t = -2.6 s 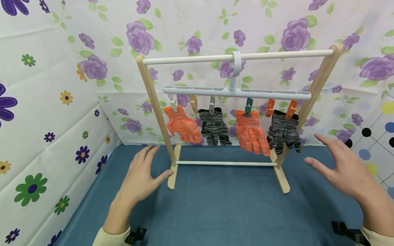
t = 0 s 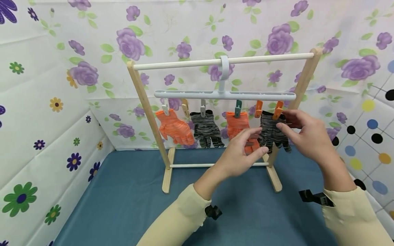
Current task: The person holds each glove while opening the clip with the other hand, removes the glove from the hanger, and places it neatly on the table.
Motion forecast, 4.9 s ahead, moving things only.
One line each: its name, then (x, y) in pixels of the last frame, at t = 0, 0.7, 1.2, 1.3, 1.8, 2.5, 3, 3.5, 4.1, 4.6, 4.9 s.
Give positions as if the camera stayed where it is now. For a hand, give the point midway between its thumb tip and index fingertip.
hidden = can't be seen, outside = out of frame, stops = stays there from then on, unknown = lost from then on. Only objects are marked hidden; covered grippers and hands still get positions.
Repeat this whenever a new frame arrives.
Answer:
gray striped knit glove: (273, 132) (272, 137) (272, 142) (271, 142) (272, 146) (273, 147) (269, 150) (265, 156) (254, 162) (243, 166) (235, 169)
left hand: (260, 137) (256, 133) (259, 130) (260, 132) (260, 134) (261, 133) (259, 137) (255, 143) (244, 148) (233, 152) (226, 154)
right hand: (276, 119) (276, 125) (276, 128) (276, 128) (272, 122) (274, 117) (275, 114) (274, 115) (276, 114) (274, 119) (271, 125)

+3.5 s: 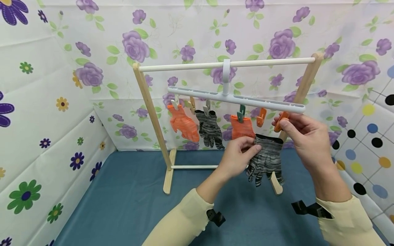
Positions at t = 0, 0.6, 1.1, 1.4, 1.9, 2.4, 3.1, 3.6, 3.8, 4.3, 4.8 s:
gray striped knit glove: (266, 158) (255, 164) (245, 167) (236, 170) (223, 174) (211, 179) (204, 190) (203, 193) stops
left hand: (256, 145) (246, 150) (235, 154) (227, 155) (216, 159) (204, 164) (197, 174) (194, 177) (194, 175) (208, 157) (227, 134)
right hand: (276, 117) (277, 117) (275, 122) (272, 127) (270, 138) (272, 145) (271, 150) (268, 148) (268, 147) (275, 145) (283, 142)

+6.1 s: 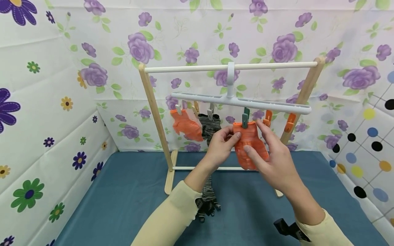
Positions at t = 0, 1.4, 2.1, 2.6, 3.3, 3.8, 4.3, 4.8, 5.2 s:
orange knit glove: (248, 144) (243, 150) (244, 154) (243, 160) (233, 164) (221, 167) (203, 171) (185, 176) (166, 180)
left hand: (239, 133) (237, 132) (236, 137) (233, 143) (222, 148) (211, 150) (194, 153) (176, 157) (159, 160)
right hand: (247, 134) (238, 114) (240, 113) (240, 113) (241, 114) (241, 121) (241, 140) (239, 159) (240, 170)

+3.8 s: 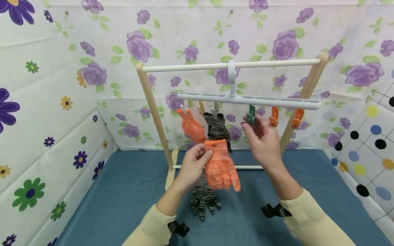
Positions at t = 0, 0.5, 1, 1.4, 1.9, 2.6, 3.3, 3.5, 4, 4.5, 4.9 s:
orange knit glove: (220, 166) (200, 170) (182, 175) (164, 177) (149, 186) (147, 192) (147, 195) (141, 195) stops
left hand: (211, 149) (194, 152) (176, 156) (160, 159) (147, 166) (146, 172) (143, 172) (144, 169) (159, 165) (177, 151) (191, 138)
right hand: (241, 119) (241, 138) (240, 157) (240, 168) (239, 174) (238, 176) (237, 174) (237, 172) (236, 165) (231, 156) (229, 150)

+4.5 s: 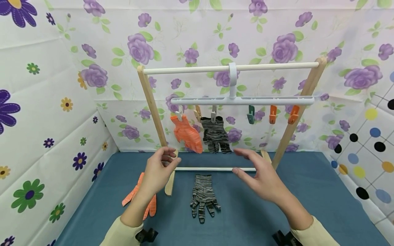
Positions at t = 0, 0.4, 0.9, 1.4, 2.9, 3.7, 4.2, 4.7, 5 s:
gray striped knit glove: (215, 135) (215, 135) (215, 135) (216, 135) (220, 145) (220, 149) (220, 151) (219, 152) (219, 155)
left hand: (177, 153) (191, 140) (201, 128) (207, 127) (209, 136) (208, 140) (207, 142) (207, 145) (209, 147)
right hand: (230, 158) (228, 152) (225, 142) (221, 125) (210, 115) stops

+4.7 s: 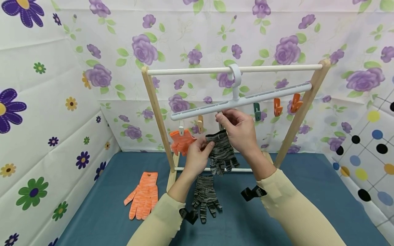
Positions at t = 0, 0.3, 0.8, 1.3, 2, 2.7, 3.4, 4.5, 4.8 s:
gray striped knit glove: (222, 152) (222, 156) (223, 162) (220, 167) (221, 172) (230, 183) (232, 189) (237, 196) (236, 197)
left hand: (209, 145) (211, 147) (211, 154) (210, 157) (212, 162) (221, 165) (223, 171) (226, 179) (224, 175)
right hand: (214, 115) (213, 116) (214, 116) (217, 123) (231, 141) (242, 159) (248, 173) (246, 176) (243, 173)

